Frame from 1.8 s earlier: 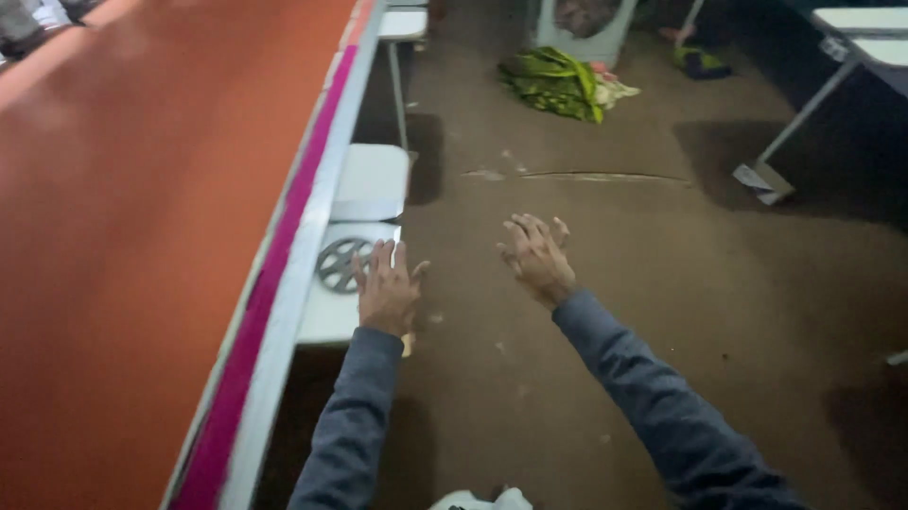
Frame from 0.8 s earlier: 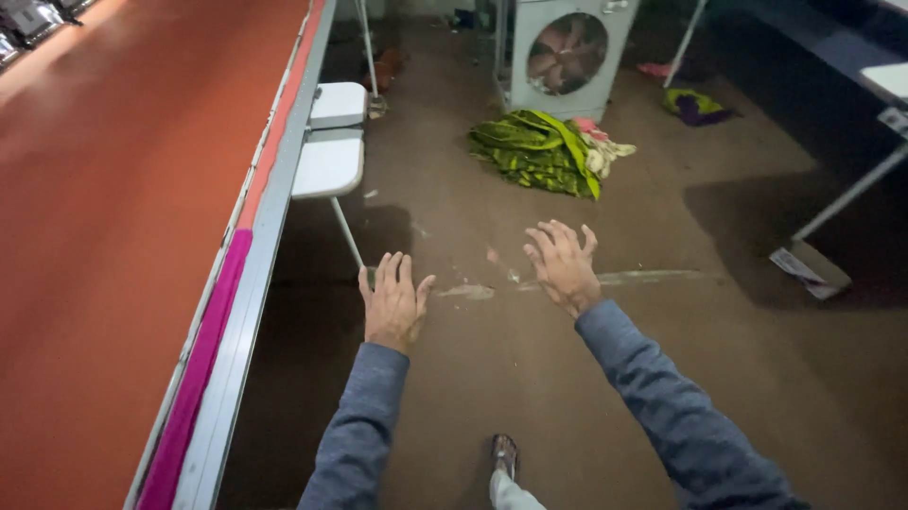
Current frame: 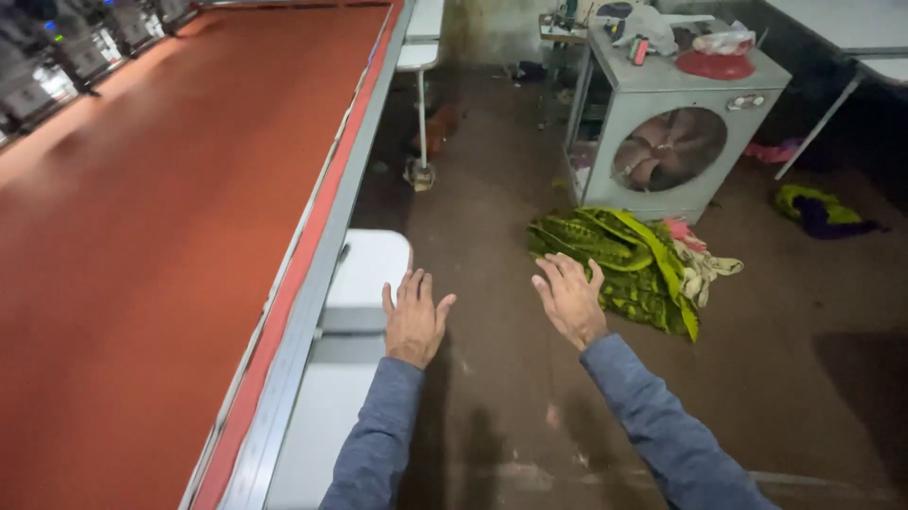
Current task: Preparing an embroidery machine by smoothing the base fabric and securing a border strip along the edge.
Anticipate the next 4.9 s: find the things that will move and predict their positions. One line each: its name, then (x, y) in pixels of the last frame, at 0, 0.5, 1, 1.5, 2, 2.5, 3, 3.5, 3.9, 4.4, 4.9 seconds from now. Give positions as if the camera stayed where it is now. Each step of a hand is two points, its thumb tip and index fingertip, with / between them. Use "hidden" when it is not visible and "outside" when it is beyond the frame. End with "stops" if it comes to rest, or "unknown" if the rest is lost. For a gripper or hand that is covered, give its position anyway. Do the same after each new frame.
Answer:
left hand: (453, 294)/(429, 277) (459, 121)/(445, 116) (459, 61)/(447, 50) (459, 13)/(448, 6) outside outside outside outside outside outside outside
right hand: (534, 280)/(539, 263) (509, 115)/(513, 110) (497, 50)/(503, 44) (486, 6)/(489, 3) outside outside outside outside outside outside outside

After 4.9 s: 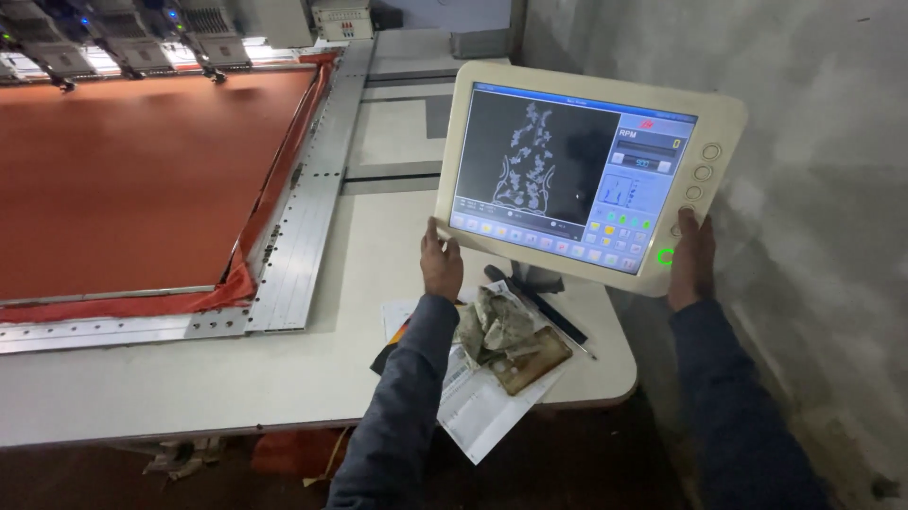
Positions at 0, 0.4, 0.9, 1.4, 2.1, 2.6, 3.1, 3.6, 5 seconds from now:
left hand: (450, 241)/(429, 218) (457, 246)/(431, 221) (460, 247)/(434, 223) (459, 248)/(432, 221) (458, 250)/(432, 221) (450, 250)/(430, 219) (437, 254)/(429, 221) (440, 256)/(429, 222) (453, 257)/(431, 219)

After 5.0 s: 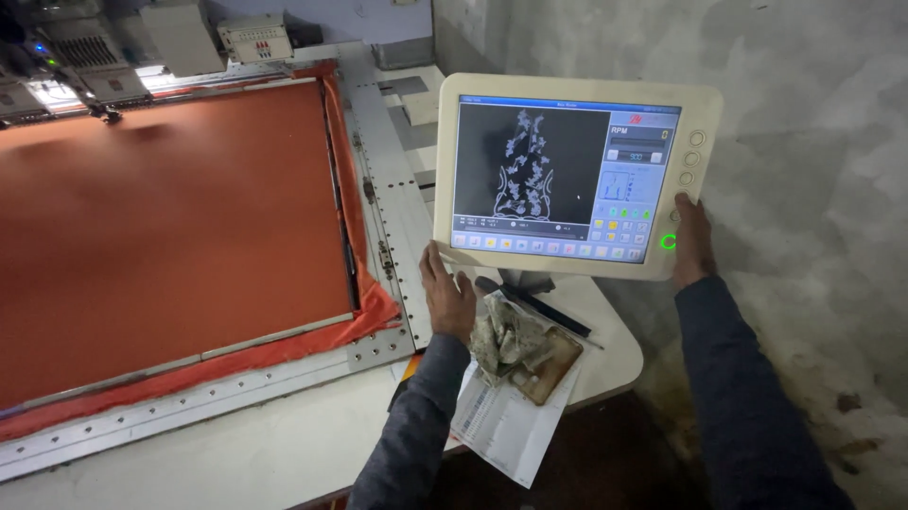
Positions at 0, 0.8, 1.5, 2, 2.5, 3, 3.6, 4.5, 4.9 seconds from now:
dirty beige cloth strip: (508, 341) (508, 341) (534, 325) (562, 328) (639, 314) (717, 244) (710, 184) (543, 91) (482, 91)
left hand: (459, 276)/(429, 241) (463, 275)/(432, 239) (544, 349)/(511, 311) (532, 329)/(529, 312) (630, 304)/(622, 291) (695, 263)/(688, 231) (692, 212)/(677, 184) (539, 98)/(538, 94) (483, 99)/(480, 97)
right hand: (677, 185)/(690, 185) (688, 177)/(697, 183) (679, 249)/(664, 250) (637, 316)/(624, 292) (631, 308)/(621, 291) (713, 250)/(700, 227) (717, 183)/(700, 170) (536, 82)/(524, 75) (487, 80)/(471, 72)

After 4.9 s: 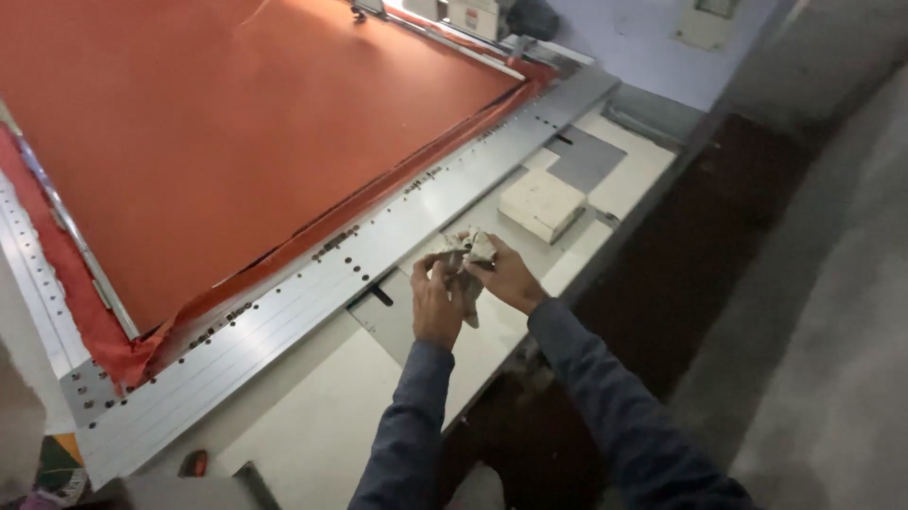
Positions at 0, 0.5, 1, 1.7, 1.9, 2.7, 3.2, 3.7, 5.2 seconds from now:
dirty beige cloth strip: (465, 269) (479, 169) (489, 136) (488, 140) (488, 140) (488, 140) (491, 138) (469, 181) (471, 193)
long black frame clip: (490, 105) (490, 105) (490, 105) (490, 105) (492, 108) (484, 123) (497, 116) (511, 138) (527, 138)
long black frame clip: hidden (430, 140) (430, 140) (430, 140) (430, 140) (430, 140) (430, 140) (430, 140) (428, 168)
left hand: (456, 280)/(453, 274) (476, 179)/(471, 177) (485, 147)/(474, 147) (479, 103)/(479, 112) (485, 118)/(480, 114) (481, 115)/(476, 119) (502, 103)/(495, 95) (491, 144)/(484, 146) (423, 161)/(416, 161)
right hand: (457, 266)/(468, 232) (471, 162)/(476, 136) (504, 116)/(493, 92) (505, 93)/(497, 94) (499, 93)/(494, 94) (490, 95)/(494, 96) (507, 91)/(506, 90) (527, 113)/(522, 111) (435, 152)/(428, 144)

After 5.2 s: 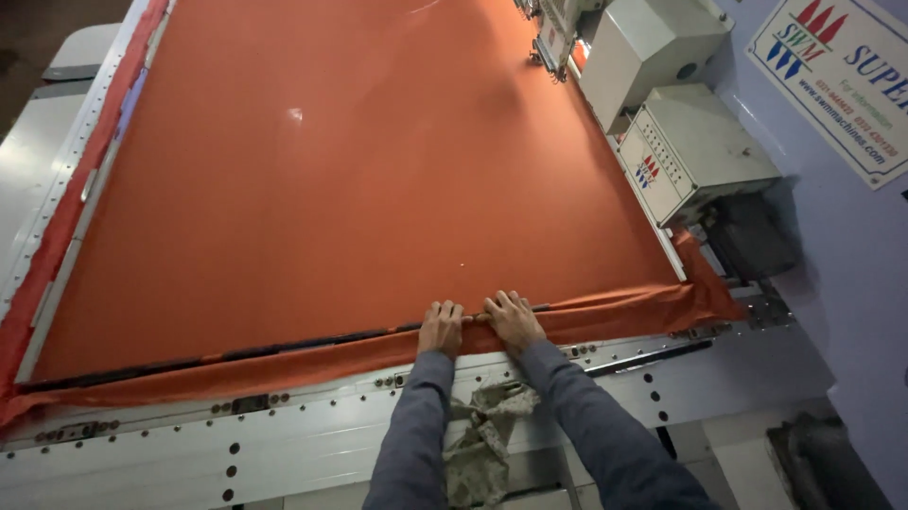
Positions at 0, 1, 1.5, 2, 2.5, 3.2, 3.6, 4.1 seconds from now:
long black frame clip: (478, 317) (475, 397) (456, 379) stops
long black frame clip: (319, 343) (291, 357) (308, 338) (312, 336) (269, 353) (273, 428) (274, 420) (274, 420)
long black frame clip: (113, 374) (113, 374) (113, 374) (113, 374) (113, 374) (144, 357) (140, 355) (159, 348)
left hand: (465, 318)/(457, 313) (316, 344)/(318, 336) (305, 340)/(302, 331) (304, 335)/(297, 331) (243, 345)/(243, 344) (110, 370)/(115, 360) (107, 363)/(98, 354) (115, 350)/(110, 351)
right hand: (486, 318)/(486, 301) (444, 375)/(449, 367) (313, 345)/(326, 330) (320, 341)/(321, 321) (261, 359)/(280, 353) (182, 411)/(196, 393) (76, 379)/(108, 360) (130, 351)/(133, 341)

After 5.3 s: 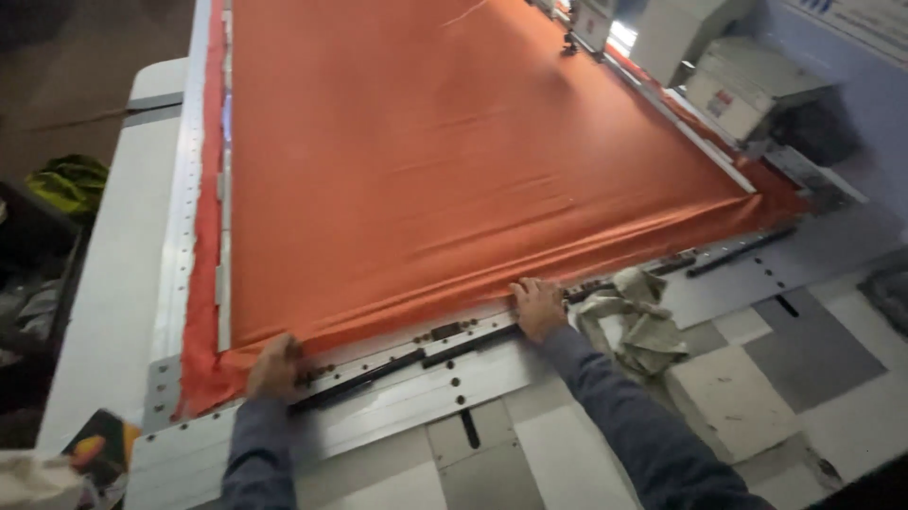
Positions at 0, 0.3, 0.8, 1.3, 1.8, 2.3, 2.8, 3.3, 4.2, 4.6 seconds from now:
dirty beige cloth strip: (634, 320) (634, 320) (634, 320) (634, 320) (634, 320) (634, 303) (652, 292) (692, 264) (668, 291) (670, 276)
large orange fabric sheet: (433, 163) (456, 166) (522, 139) (508, 140) (543, 132) (555, 133) stops
left hand: (304, 373)/(299, 355) (342, 345)/(330, 347) (485, 302)/(467, 293) (414, 305)/(367, 313) (450, 291)/(425, 287) (694, 308)/(663, 283) (705, 289)/(684, 273) (676, 250)/(675, 236) (591, 259)/(573, 250) (684, 259)/(672, 235)
right hand: (518, 311)/(511, 285) (574, 295)/(564, 294) (666, 261)/(664, 260) (672, 236)/(676, 224) (735, 228)/(734, 227) (731, 230)/(724, 244) (697, 248)/(684, 236) (733, 225)/(721, 212) (744, 209)/(732, 203) (713, 211)/(698, 208)

